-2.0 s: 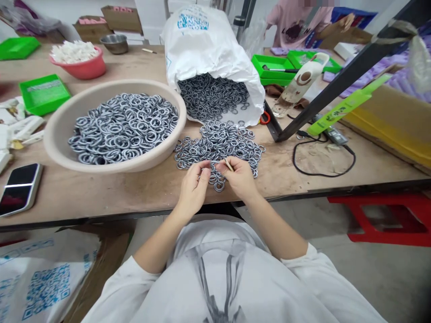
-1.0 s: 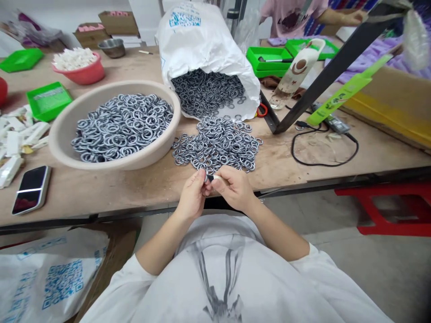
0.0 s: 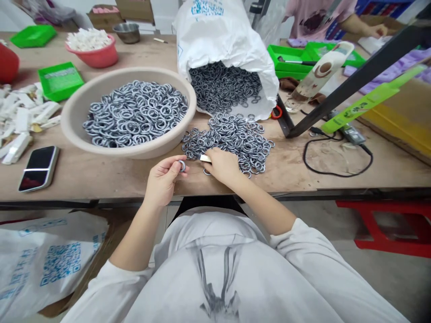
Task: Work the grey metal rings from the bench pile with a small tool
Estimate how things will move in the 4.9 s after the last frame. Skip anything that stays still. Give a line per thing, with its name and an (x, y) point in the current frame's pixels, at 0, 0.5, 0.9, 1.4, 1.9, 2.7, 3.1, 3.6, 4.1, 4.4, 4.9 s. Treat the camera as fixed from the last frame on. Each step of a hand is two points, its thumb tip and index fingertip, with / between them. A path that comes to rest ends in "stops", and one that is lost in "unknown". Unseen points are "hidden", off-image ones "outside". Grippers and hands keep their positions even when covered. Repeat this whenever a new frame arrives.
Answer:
small white-handled blade tool: (204, 158) (223, 168) (221, 172) (212, 176) (214, 163) (227, 171) (223, 169) (217, 181) (217, 181) (217, 179) (209, 166)
grey metal ring: hidden (213, 167) (211, 172) (206, 177) (184, 170) hidden hidden hidden hidden hidden hidden
grey metal ring: hidden hidden hidden hidden hidden (215, 169) (214, 179) (211, 182) (212, 183) (211, 183) hidden
left hand: (184, 163)/(185, 160) (212, 164)/(212, 174) (215, 167)/(209, 181) (213, 172)/(208, 185) (188, 165)/(191, 160) (217, 166)/(213, 177) (220, 168)/(214, 182) (217, 170)/(210, 184) (217, 173)/(209, 186) (216, 176)/(212, 193) (148, 103)/(143, 91)
right hand: (204, 162)/(207, 159) (209, 172)/(216, 172) (216, 173)/(218, 178) (211, 170)/(219, 183) (212, 165)/(215, 165) (216, 172)/(218, 170) (216, 175)/(216, 170) (214, 183)/(217, 191) (215, 183)/(221, 192) (217, 176)/(221, 185) (202, 172)/(207, 167)

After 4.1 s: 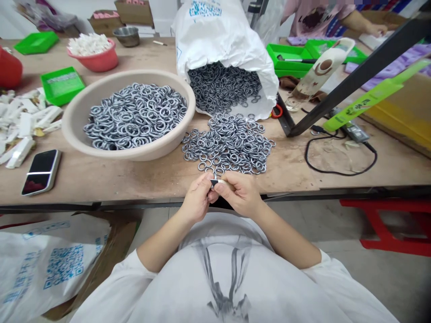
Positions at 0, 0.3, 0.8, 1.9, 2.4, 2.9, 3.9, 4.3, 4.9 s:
small white-handled blade tool: (218, 182) (217, 180) (209, 167) (220, 169) (228, 160) (205, 162) (214, 166) (217, 165) (221, 164)
grey metal ring: hidden hidden hidden (208, 172) (217, 188) (187, 171) hidden hidden hidden
grey metal ring: hidden hidden hidden hidden hidden hidden (207, 175) (210, 177) (211, 188)
left hand: (217, 174)/(209, 187) (216, 177)/(213, 194) (147, 105)/(143, 93) (213, 170)/(210, 182) (218, 178)/(212, 194) (192, 172)/(190, 166) (209, 173)/(209, 180) (211, 171)/(206, 184) (212, 184)/(210, 198)
right hand: (215, 184)/(222, 193) (218, 177)/(222, 186) (202, 173)/(208, 168) (214, 172)/(217, 177) (219, 163)/(227, 174) (210, 164)/(210, 162) (204, 172)/(205, 174) (210, 169)/(211, 173) (215, 167)/(219, 172)

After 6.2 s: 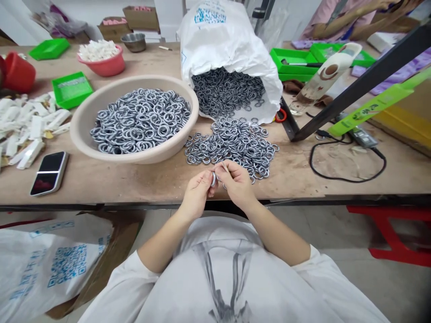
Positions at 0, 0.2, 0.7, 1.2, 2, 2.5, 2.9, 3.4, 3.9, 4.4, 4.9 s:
small white-handled blade tool: (226, 169) (219, 178) (215, 184) hidden hidden hidden hidden hidden hidden hidden hidden
left hand: (213, 171)/(212, 186) (211, 169)/(208, 184) (214, 172)/(209, 185) (149, 118)/(149, 109) (226, 155)/(216, 141) (205, 140)/(208, 139) (203, 141)/(206, 139) (214, 142)/(209, 141) (214, 144)/(210, 141) (215, 147)/(215, 146) (222, 152)/(223, 151)
right hand: (216, 170)/(214, 174) (217, 178)/(219, 185) (213, 186)/(222, 192) (246, 160)/(245, 173) (266, 157)/(263, 168) (262, 157)/(260, 168) (261, 157)/(260, 168) stops

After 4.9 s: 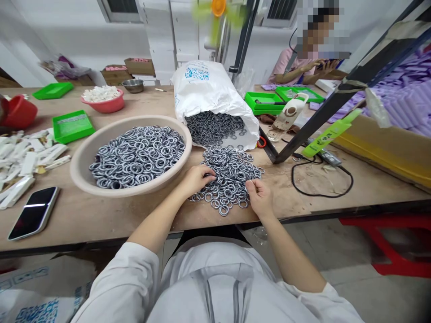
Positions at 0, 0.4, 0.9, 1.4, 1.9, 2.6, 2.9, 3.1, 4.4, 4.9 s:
small white-handled blade tool: hidden (248, 199) (217, 205) (226, 173) (221, 168) (218, 175) hidden hidden (223, 195) (214, 206)
grey metal ring: hidden hidden hidden (217, 173) (216, 167) (212, 169) (221, 179) (209, 165) hidden hidden
left hand: (215, 178)/(215, 177) (215, 180)/(217, 176) (216, 173)/(213, 173) (220, 174)/(216, 169) (220, 168)/(215, 176) (217, 164)/(209, 172) (226, 176)/(217, 186) (207, 162)/(208, 166) (214, 197)/(214, 207) (209, 198)/(209, 208)
right hand: (247, 182)/(248, 191) (239, 192)/(243, 197) (213, 207)/(222, 211) (216, 172)/(220, 179) (213, 169)/(215, 168) (212, 173)/(220, 182) (232, 157)/(236, 172) (228, 163)/(232, 171) (215, 197)/(216, 199) (212, 209)/(224, 217)

